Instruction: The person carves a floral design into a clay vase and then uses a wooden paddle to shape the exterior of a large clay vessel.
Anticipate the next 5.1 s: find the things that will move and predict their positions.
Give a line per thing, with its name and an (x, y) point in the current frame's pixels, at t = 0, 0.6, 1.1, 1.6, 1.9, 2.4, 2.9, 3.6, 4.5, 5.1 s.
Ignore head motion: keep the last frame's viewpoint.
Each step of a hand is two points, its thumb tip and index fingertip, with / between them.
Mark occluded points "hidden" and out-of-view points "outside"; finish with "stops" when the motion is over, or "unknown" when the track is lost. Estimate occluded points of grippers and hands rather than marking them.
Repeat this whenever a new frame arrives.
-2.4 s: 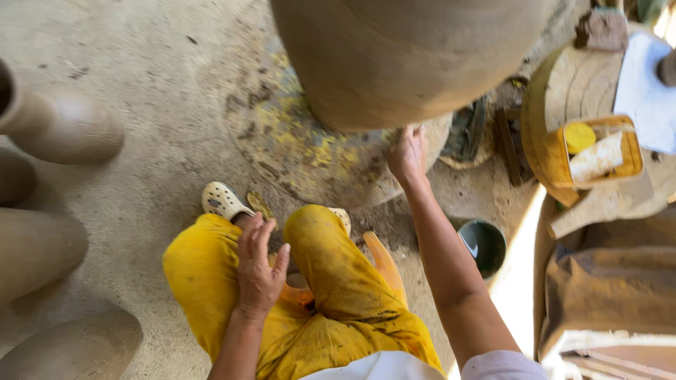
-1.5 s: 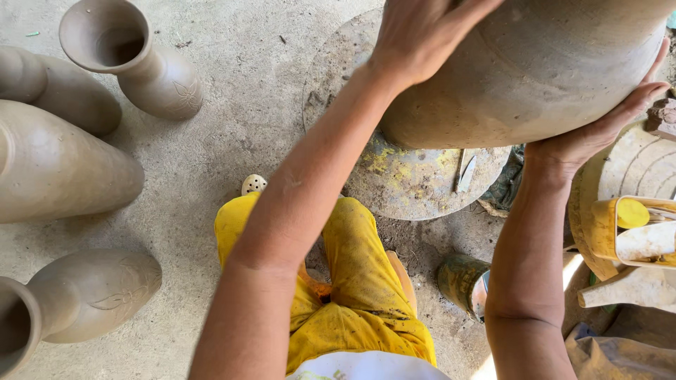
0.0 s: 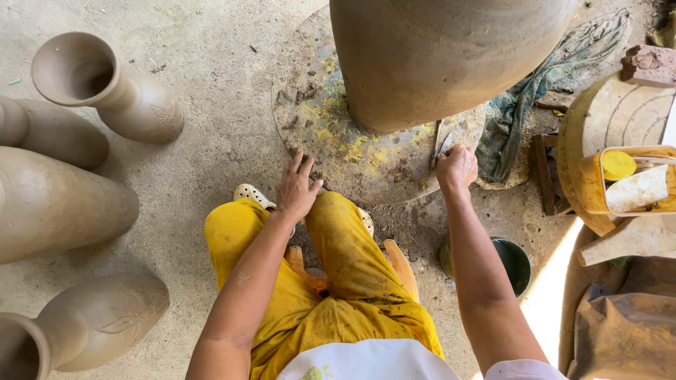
large clay vase: (438, 55) (438, 55) (438, 55) (445, 54) (439, 49) (447, 50) (450, 40) (459, 36) (457, 27) (456, 34)
flat pointed scraping tool: (445, 146) (431, 134) (427, 107) (407, 129) (402, 127) (387, 121) (388, 115) (376, 107) (380, 112) (382, 90)
left hand: (322, 181)/(310, 158) (318, 185)/(309, 155) (312, 181)/(307, 160) (328, 175)/(321, 159) (328, 179)/(323, 166) (325, 178)/(316, 163) (328, 178)/(326, 179) (332, 180)/(316, 166) (347, 189)/(336, 172) (329, 185)/(316, 167)
right hand: (441, 157)/(451, 156) (451, 133)/(447, 136) (442, 122)/(434, 124) (409, 141)/(407, 131) (408, 134)/(408, 133) (406, 119)/(402, 109) (399, 121)/(401, 114) (407, 105)/(398, 99) (398, 109)/(399, 106) (402, 107)/(399, 100)

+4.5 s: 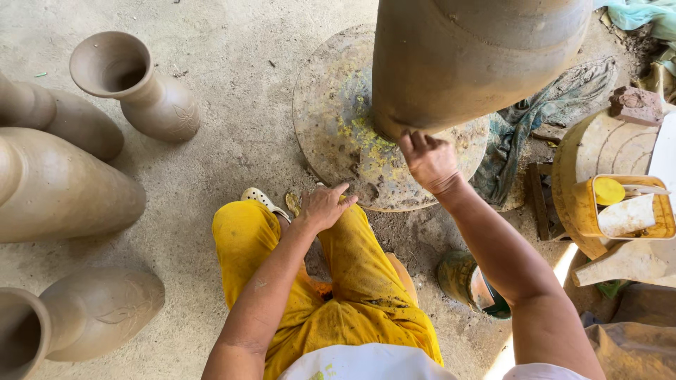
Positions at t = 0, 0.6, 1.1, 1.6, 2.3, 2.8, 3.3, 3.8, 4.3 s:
flat pointed scraping tool: (405, 126) (405, 108) (414, 98) (406, 124) (421, 112) (410, 126) (408, 121) (429, 81) (426, 87)
left hand: (357, 201)/(346, 185) (339, 197)/(328, 179) (344, 196)/(332, 180) (355, 202)/(344, 185) (345, 192)/(330, 176) (366, 205)/(346, 186) (349, 188)/(333, 171) (360, 200)/(344, 189) (350, 188)/(336, 171)
right hand: (413, 128)/(414, 125) (416, 126)/(413, 119) (429, 129)/(423, 122) (413, 138)/(419, 130) (432, 132)/(429, 128) (425, 133)/(421, 129) (419, 118)/(420, 113) (438, 113)/(431, 108) (447, 116)/(442, 111)

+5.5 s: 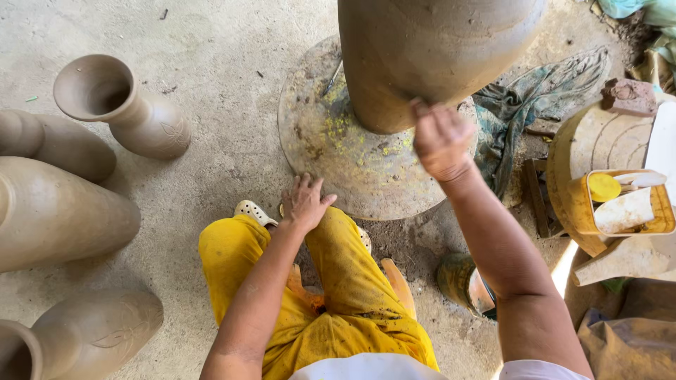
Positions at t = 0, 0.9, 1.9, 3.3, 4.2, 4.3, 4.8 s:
large clay vase: (433, 53) (435, 54) (420, 56) (420, 61) (430, 61) stops
flat pointed scraping tool: (408, 99) (422, 89) (406, 111) (377, 142) (378, 116) (373, 131) (375, 139)
left hand: (335, 197)/(320, 178) (336, 194)/(322, 174) (362, 212)/(346, 191) (355, 208)/(340, 193) (327, 196)/(313, 180) stops
right hand: (418, 108)/(418, 113) (438, 101)/(433, 99) (410, 123)/(412, 130) (385, 142)/(386, 145) stops

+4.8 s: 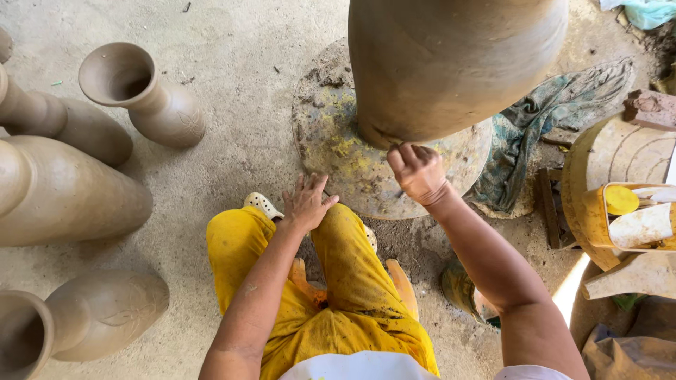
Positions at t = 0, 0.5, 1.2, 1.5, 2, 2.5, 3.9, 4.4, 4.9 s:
large clay vase: (449, 61) (454, 67) (450, 67) (446, 67) (444, 72) (448, 70) (448, 57) (448, 57) (467, 51)
round paint-stained turntable: (392, 128) (393, 126) (408, 118) (410, 118) (405, 123) (406, 121) (421, 132) stops
flat pointed scraping tool: (389, 137) (408, 127) hidden hidden hidden (464, 128) (432, 174) (451, 180) (451, 180)
left hand: (338, 195)/(325, 171) (338, 193)/(325, 171) (340, 192)/(331, 176) (356, 201)/(343, 187) (373, 208)/(358, 193) (353, 196)/(340, 180) (357, 205)/(341, 178) outside (505, 28)/outside
right hand: (403, 137)/(403, 144) (419, 142)/(421, 155) (507, 175)/(509, 171) (521, 111)/(534, 96) (460, 134)/(454, 135) (473, 138)/(466, 141) (441, 183)/(436, 175) (615, 73)/(589, 41) (603, 16)/outside

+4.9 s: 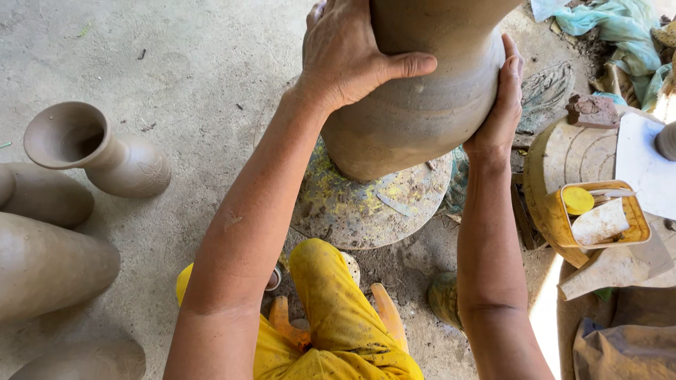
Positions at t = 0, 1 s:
large clay vase: (412, 90) (395, 107)
left hand: (431, 81)/outside (399, 103)/(318, 13)
right hand: (517, 62)/(501, 31) (492, 95)/(485, 56)

